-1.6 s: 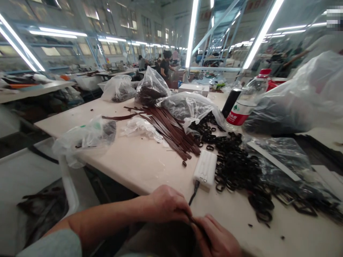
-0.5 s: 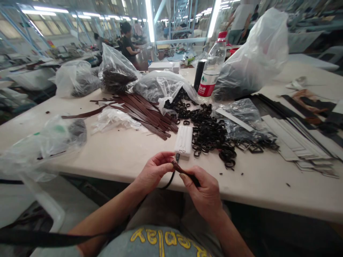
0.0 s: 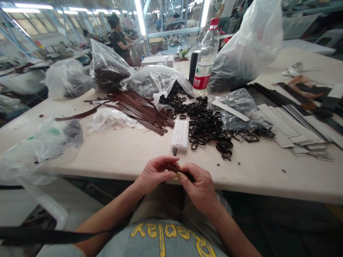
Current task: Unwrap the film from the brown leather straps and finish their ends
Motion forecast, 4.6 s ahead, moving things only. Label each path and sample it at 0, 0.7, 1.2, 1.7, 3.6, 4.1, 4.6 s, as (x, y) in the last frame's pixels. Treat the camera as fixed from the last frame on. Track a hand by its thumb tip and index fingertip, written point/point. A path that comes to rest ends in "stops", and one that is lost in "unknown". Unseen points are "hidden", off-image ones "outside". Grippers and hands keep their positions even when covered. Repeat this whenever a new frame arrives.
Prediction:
brown leather strap: (183, 172) (178, 175) (175, 171) (166, 167) outside hidden hidden
left hand: (175, 173)/(176, 158) (174, 176)/(179, 169) (160, 159)/(166, 159) (173, 173)/(178, 167) outside outside (137, 163)/(137, 144)
right hand: (179, 171)/(178, 176) (176, 176)/(174, 177) (176, 179)/(175, 173) (174, 175)/(173, 182) unknown

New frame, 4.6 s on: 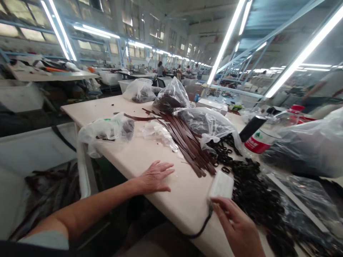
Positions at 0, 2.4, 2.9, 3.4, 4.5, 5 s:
clear plastic film sleeve: hidden hidden (174, 148) (183, 160) (185, 169) (186, 170)
left hand: (171, 193)/(175, 172) (174, 157)/(169, 162) (173, 149)/(171, 152) (189, 170)/(182, 174) (192, 177)/(190, 183) (193, 179)/(190, 183)

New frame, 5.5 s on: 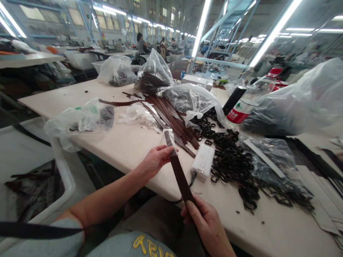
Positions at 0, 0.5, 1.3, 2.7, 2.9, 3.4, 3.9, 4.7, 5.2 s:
brown leather strap: (182, 178) (189, 183) (194, 175) (198, 175) (194, 177) (193, 195) (196, 184) (195, 188) (198, 199)
clear plastic film sleeve: (169, 138) (183, 163) (186, 151) (195, 151) (191, 150) (201, 182) (194, 172) (194, 181) (194, 186)
left hand: (177, 151)/(177, 153) (189, 162)/(192, 165) (198, 178)/(198, 177) (204, 188)/(204, 189) (199, 175)/(200, 173) (198, 173)/(199, 180) (201, 190)/(198, 191) (196, 175)/(197, 178) (194, 169)/(194, 169)
right hand: (186, 198)/(180, 200) (192, 201)/(185, 207) (201, 211)/(193, 216) (199, 197)/(194, 209) (195, 199)/(189, 206) (192, 202)/(187, 212) (199, 200)/(194, 209) (196, 200)/(191, 209) (203, 223)/(201, 237)

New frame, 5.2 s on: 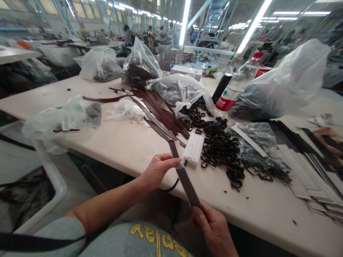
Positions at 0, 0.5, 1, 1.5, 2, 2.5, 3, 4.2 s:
brown leather strap: (186, 184) (186, 177) (187, 185) (185, 180) (187, 172) (186, 170) (183, 177) (180, 189)
clear plastic film sleeve: (183, 173) (185, 174) (186, 180) (184, 178) (187, 168) (187, 175) (189, 187) (188, 203)
left hand: (180, 157)/(181, 157) (186, 168)/(190, 165) (185, 163)/(187, 163) (185, 168)/(186, 168) (190, 181)/(193, 177) (186, 175)/(187, 164) (168, 156)/(173, 151) (163, 157)/(165, 147)
right hand: (193, 205)/(192, 218) (183, 186)/(180, 197) (187, 203)/(184, 215) (187, 197)/(181, 202) (190, 189)/(185, 199) (190, 191)/(185, 196) (193, 199)/(192, 187) (192, 214)/(196, 230)

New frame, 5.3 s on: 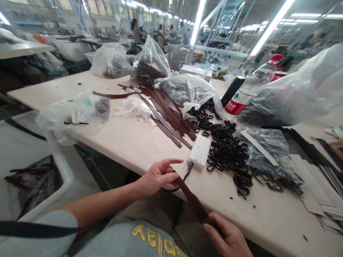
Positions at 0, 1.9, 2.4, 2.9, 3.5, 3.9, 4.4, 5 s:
brown leather strap: (194, 202) hidden hidden (199, 191) (201, 191) (203, 192) (198, 193) (188, 186)
clear plastic film sleeve: hidden hidden (145, 113) (147, 119) (147, 129) (146, 137) (150, 137) (150, 138)
left hand: (182, 176)/(183, 163) (160, 146)/(161, 147) (153, 122)/(155, 125) (161, 139)/(157, 136) (143, 145)/(142, 138) (149, 160)/(151, 158) (153, 150)/(151, 153) (153, 153)/(151, 155)

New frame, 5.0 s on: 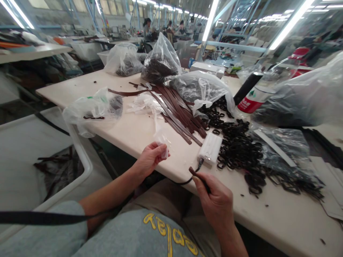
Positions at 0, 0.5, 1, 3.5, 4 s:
brown leather strap: (199, 178) (212, 182) (222, 185) hidden (220, 187)
clear plastic film sleeve: (160, 133) (152, 127) (144, 128) (151, 142) (151, 142)
small plastic bag with green print and dark parts: (93, 110) (93, 110) (93, 110) (100, 107) (105, 90)
left hand: (167, 146)/(164, 148) (141, 138)/(138, 137) (133, 132)/(130, 124) (98, 107)/(87, 102) (107, 59)/(110, 66)

